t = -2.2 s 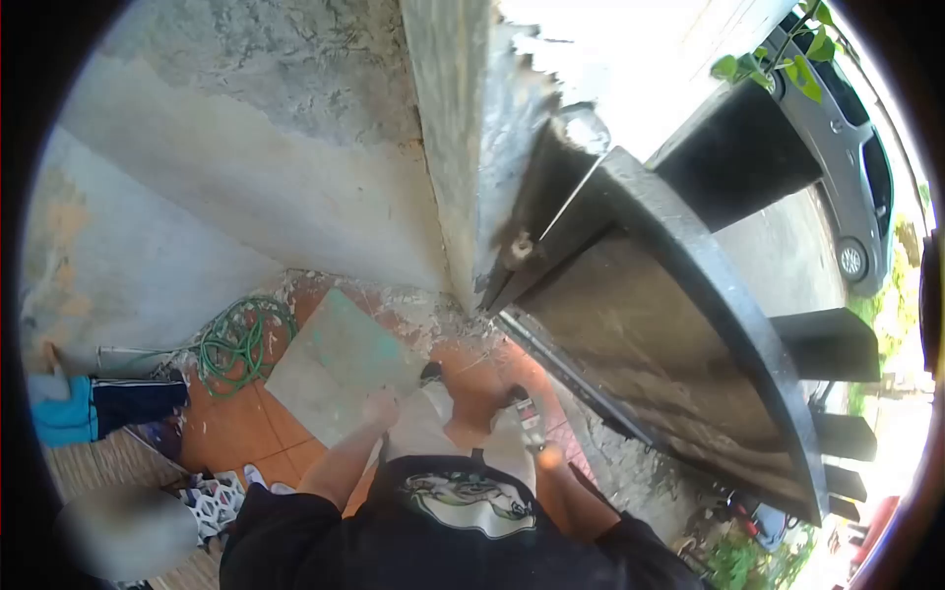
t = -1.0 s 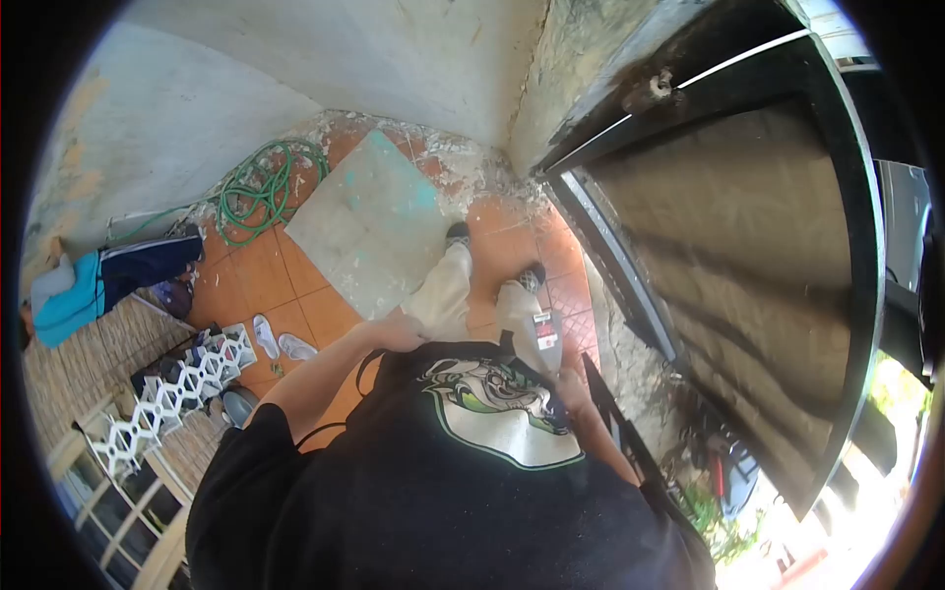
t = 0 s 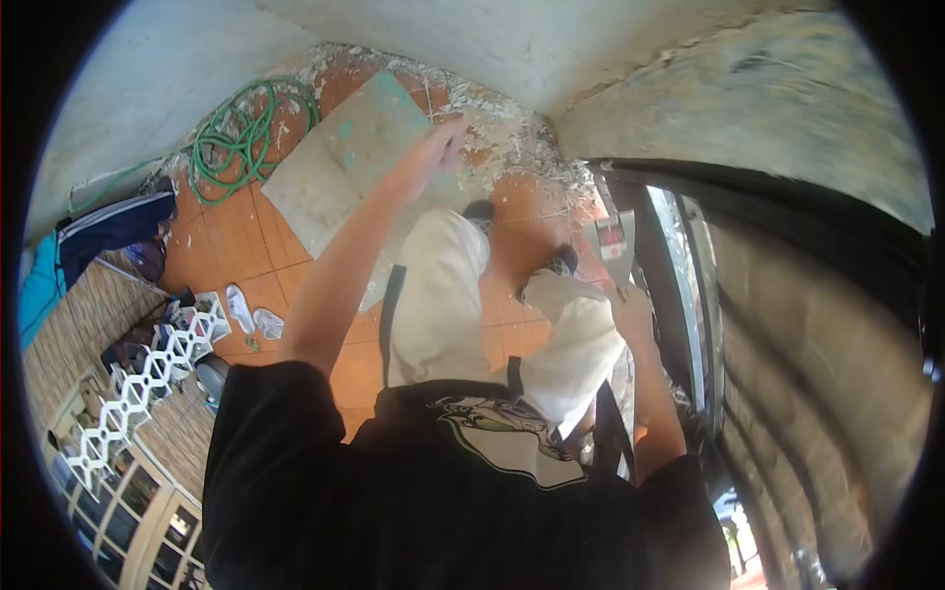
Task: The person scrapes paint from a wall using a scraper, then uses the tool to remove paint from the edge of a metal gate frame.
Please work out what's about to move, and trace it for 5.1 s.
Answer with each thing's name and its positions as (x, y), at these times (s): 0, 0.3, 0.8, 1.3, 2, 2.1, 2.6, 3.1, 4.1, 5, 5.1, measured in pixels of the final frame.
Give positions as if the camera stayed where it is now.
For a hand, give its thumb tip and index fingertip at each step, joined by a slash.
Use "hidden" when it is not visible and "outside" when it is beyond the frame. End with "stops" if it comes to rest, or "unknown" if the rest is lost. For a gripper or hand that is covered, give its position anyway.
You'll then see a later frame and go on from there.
metal paint scraper with red label and wooden handle: (617, 261) (563, 183) (585, 163) (665, 203) (707, 192) (712, 186) (719, 188) (733, 192) (722, 199) (738, 207) (727, 204)
left hand: (459, 126)/(456, 146) (527, 79)/(517, 96) (525, 59)/(523, 76) (631, 222)/(634, 203) (691, 207)/(717, 212) (692, 202)/(725, 207) (707, 204)/(735, 207) (722, 213)/(747, 215) (712, 220)/(738, 219) (731, 225)/(751, 222) (722, 219)/(743, 217)
right hand: (605, 284)/(616, 294) (566, 200)/(573, 203) (581, 184)/(579, 195) (652, 225)/(635, 210) (694, 214)/(677, 177) (697, 209)/(688, 175) (703, 210)/(699, 175) (714, 213)/(704, 177) (709, 217)/(681, 185) (727, 228)/(702, 191) (720, 225)/(694, 188)

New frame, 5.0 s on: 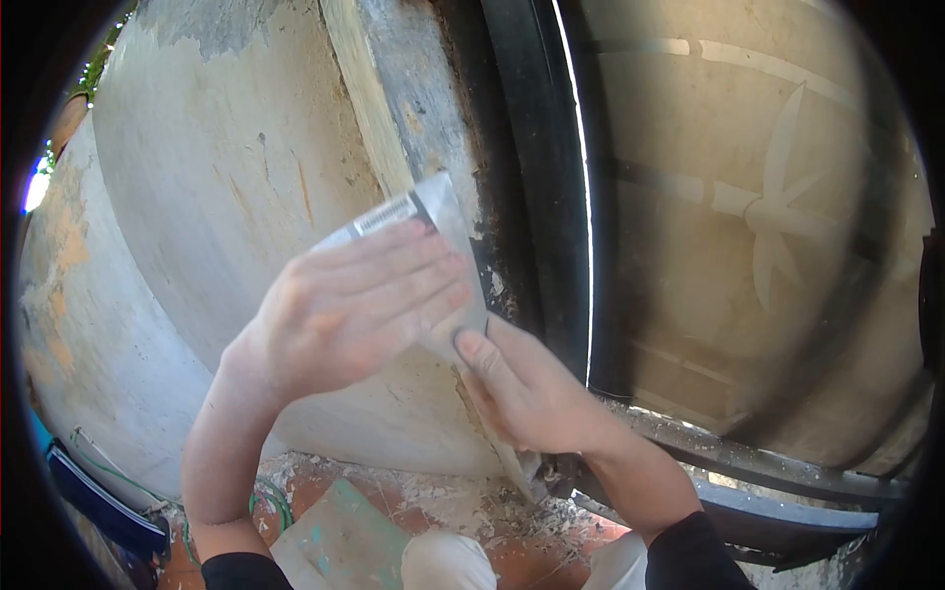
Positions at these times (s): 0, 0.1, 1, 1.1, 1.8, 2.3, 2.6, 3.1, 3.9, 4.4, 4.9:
metal paint scraper with red label and wooden handle: (437, 295) (440, 311) (421, 262) (434, 293) (474, 343) (490, 362) (487, 354) (479, 333) (476, 330) (474, 317) (485, 348)
left hand: (430, 310)/(458, 285) (427, 322)/(456, 296) (411, 272)/(446, 248) (422, 305)/(455, 286) (452, 349)/(487, 321) (457, 375)/(495, 345) (463, 377)/(502, 348) (458, 359)/(493, 329) (450, 332)/(490, 305) (450, 332)/(489, 304) (455, 358)/(495, 333)
right hand: (464, 330)/(452, 346) (464, 340)/(450, 355) (453, 303)/(442, 344) (459, 332)/(454, 366) (517, 438)/(523, 380) (507, 426)/(506, 387) (509, 420)/(509, 379) (498, 408)/(497, 366) (498, 395)/(502, 349) (498, 391)/(504, 343) (503, 403)/(511, 366)

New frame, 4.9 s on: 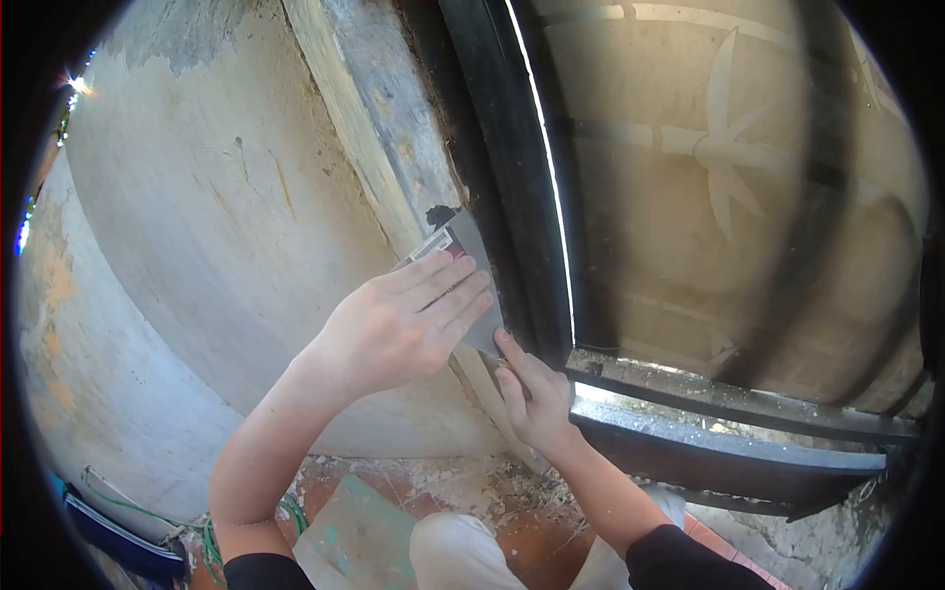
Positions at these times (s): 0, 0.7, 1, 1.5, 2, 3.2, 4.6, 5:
metal paint scraper with red label and wooden handle: (470, 310) (500, 341) (539, 340) (551, 299) (536, 257) (529, 263) (521, 291) (530, 300)
left hand: (442, 320)/(476, 293) (458, 352)/(491, 327) (502, 347)/(526, 317) (516, 377)/(521, 349) (457, 387)/(460, 373) (409, 370)/(414, 358) (385, 372)/(393, 362) (385, 369)/(395, 360)
right hand: (493, 365)/(497, 326) (524, 397)/(545, 356) (540, 418)/(560, 381) (541, 382)/(553, 342) (517, 333)/(525, 304) (503, 335)/(510, 307) (502, 347)/(517, 309) (499, 361)/(514, 335)

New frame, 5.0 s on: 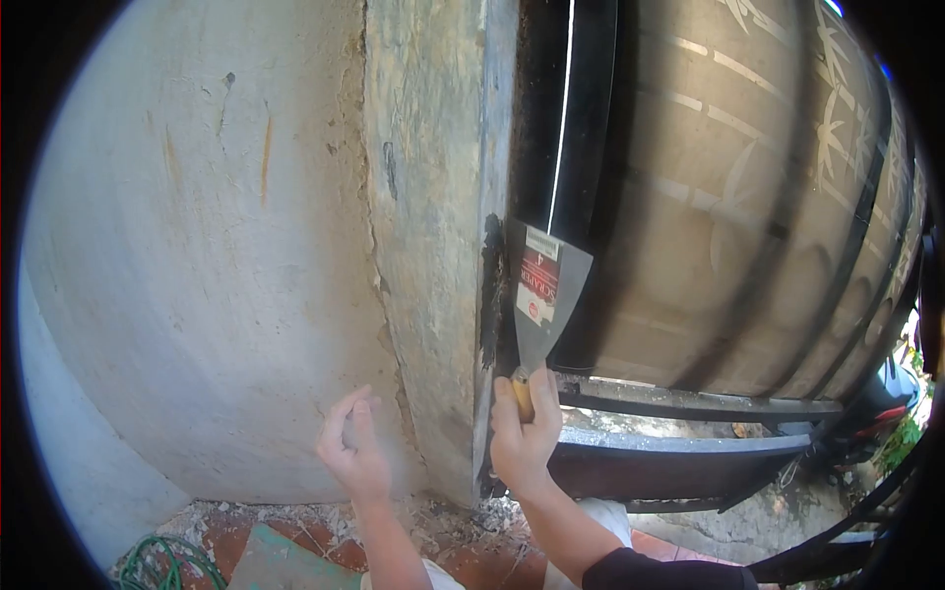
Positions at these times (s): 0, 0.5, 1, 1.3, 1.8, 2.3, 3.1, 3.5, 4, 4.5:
metal paint scraper with red label and wooden handle: (534, 322) (486, 297) (471, 330) (463, 345) (472, 291) (466, 323) (479, 324) (487, 275) stops
left hand: (360, 400)/(366, 389) (362, 395)/(367, 386) (377, 389)/(383, 381) (380, 391)/(385, 383) (363, 399)/(351, 374) (357, 397)/(344, 373) (361, 399)/(350, 376) (356, 404)/(344, 380) (347, 401)/(337, 380) (352, 405)/(345, 383)
right hand: (501, 383)/(516, 356) (496, 369)/(506, 314) (494, 389)/(506, 333) (489, 410)/(496, 350) (500, 381)/(507, 313) (498, 406)/(503, 343) (520, 399)/(518, 334) (511, 356)/(516, 287) (508, 354)/(524, 282) (498, 365)/(505, 292)

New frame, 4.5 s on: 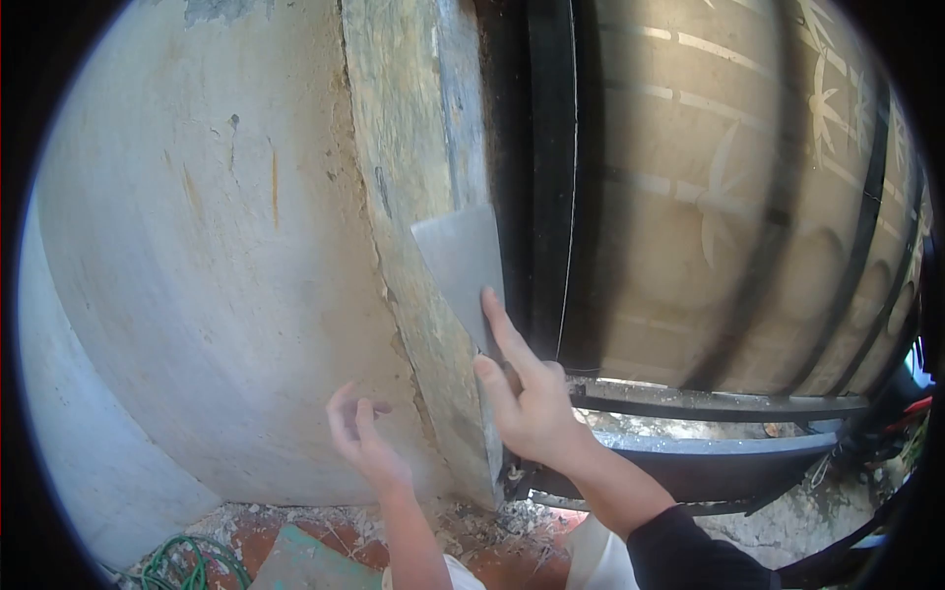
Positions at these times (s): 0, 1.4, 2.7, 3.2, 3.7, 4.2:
metal paint scraper with red label and wooden handle: (471, 289) (580, 268) (476, 272) (474, 237) (484, 251) (491, 249)
left hand: (363, 406)/(358, 386) (339, 414)/(335, 397) (341, 410)/(337, 397) (331, 414)/(327, 400) (324, 417)/(321, 403) (319, 420)/(316, 405)
right hand: (486, 367)/(491, 297) (565, 362)/(588, 296) (499, 350)/(500, 287) (500, 325)/(493, 276) (520, 337)/(509, 282) (530, 331)/(512, 288)

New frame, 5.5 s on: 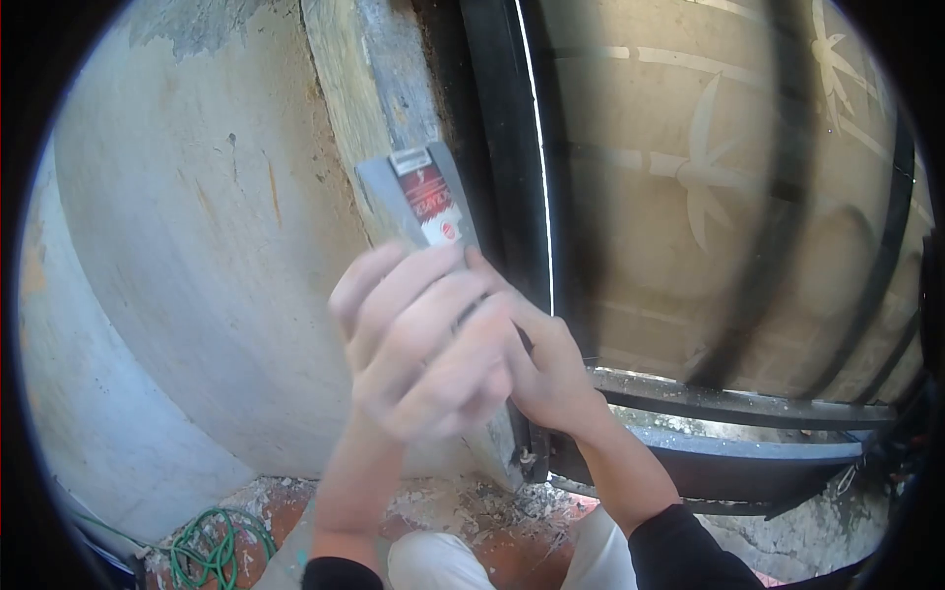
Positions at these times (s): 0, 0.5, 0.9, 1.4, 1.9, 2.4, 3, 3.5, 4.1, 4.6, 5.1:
metal paint scraper with red label and wooden handle: (446, 239) (453, 254) (448, 245) (456, 302) (460, 305) (446, 263) (395, 114) (478, 364) (492, 400) (508, 446) (470, 469)
left hand: (477, 319)/(473, 274) (518, 267)/(481, 257) (521, 262)/(468, 263) (505, 324)/(463, 312) (493, 363)/(472, 340) (413, 419)/(394, 415) (395, 417)/(377, 415) (391, 417)/(376, 414) (382, 419)/(370, 415) (435, 421)/(435, 413) (448, 432)/(447, 426)
right hand: (494, 317)/(482, 260) (497, 324)/(484, 314) (491, 316)/(477, 304) (477, 366)/(475, 344) (484, 371)/(485, 328) (462, 327)/(466, 268) (421, 198)/(431, 127) (482, 411)/(484, 370) (492, 433)/(499, 401) (510, 479)/(520, 449) (496, 508)/(509, 469)

